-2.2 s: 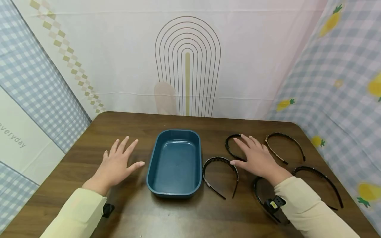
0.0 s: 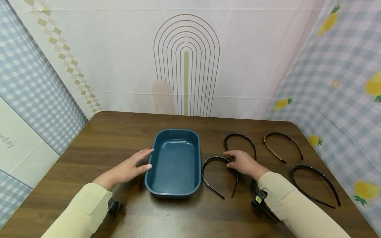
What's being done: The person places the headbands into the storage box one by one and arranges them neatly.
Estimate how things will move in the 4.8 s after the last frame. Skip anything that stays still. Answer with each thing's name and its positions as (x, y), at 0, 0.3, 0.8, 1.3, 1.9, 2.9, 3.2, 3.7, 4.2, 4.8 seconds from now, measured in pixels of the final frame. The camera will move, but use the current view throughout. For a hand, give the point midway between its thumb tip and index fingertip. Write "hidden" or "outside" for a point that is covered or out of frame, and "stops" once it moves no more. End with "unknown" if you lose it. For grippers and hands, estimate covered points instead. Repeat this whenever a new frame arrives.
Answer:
black toothed headband with silver trim: (220, 175) (220, 175) (220, 175) (222, 173) (227, 162) (209, 151) (201, 150) (189, 148) (179, 150) (176, 154)
right hand: (226, 160) (227, 160) (228, 162) (231, 158) (237, 150) (222, 140) (216, 139) (203, 138) (194, 140) (189, 143)

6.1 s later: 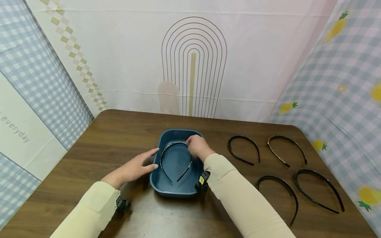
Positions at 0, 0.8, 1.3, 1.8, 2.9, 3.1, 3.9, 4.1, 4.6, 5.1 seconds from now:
right hand: (190, 146) (189, 148) (190, 150) (186, 143) (212, 132) (218, 139) (245, 152) (249, 156) (260, 161) (267, 167)

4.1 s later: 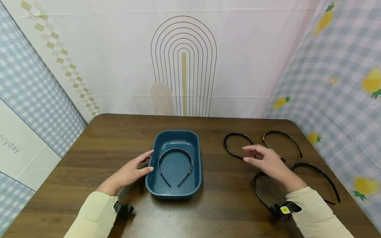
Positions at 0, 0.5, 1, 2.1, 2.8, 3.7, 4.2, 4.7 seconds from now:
black toothed headband: (273, 194) (273, 194) (273, 194) (273, 193) (272, 193) (267, 186) (257, 175) (243, 165)
right hand: (244, 153) (255, 158) (262, 163) (268, 172) (269, 173) (265, 168) (255, 157) (243, 144)

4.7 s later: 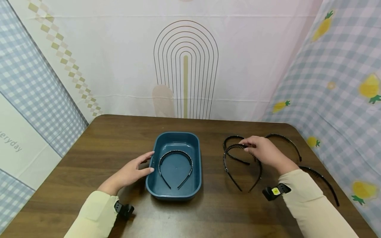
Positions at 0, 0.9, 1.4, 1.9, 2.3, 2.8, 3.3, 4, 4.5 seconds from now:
black toothed headband: (243, 167) (218, 152) (200, 153) (188, 158) (181, 163) (178, 167) (177, 170) (177, 172) (177, 175)
right hand: (243, 147) (219, 133) (203, 134) (191, 139) (185, 144) (181, 147) (180, 152) stops

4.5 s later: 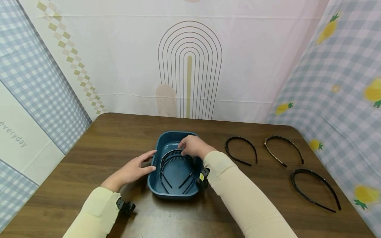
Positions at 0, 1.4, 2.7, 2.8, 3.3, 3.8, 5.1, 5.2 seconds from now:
right hand: (182, 152) (202, 138) (225, 137) (227, 137) (234, 138) (240, 138) (246, 141) (246, 142)

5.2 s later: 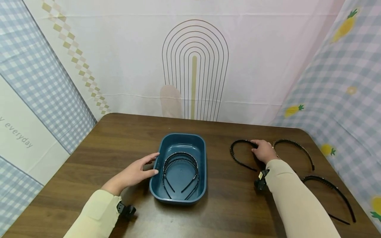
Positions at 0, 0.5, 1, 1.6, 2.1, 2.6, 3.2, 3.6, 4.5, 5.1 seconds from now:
thin black headband: (247, 155) (247, 155) (247, 156) (247, 154) (242, 149) (237, 146) (231, 145) (225, 146) (207, 151) (198, 154)
right hand: (252, 145) (256, 146) (257, 146) (257, 146) (254, 142) (250, 140) (245, 138) (239, 139) (222, 141) (213, 144)

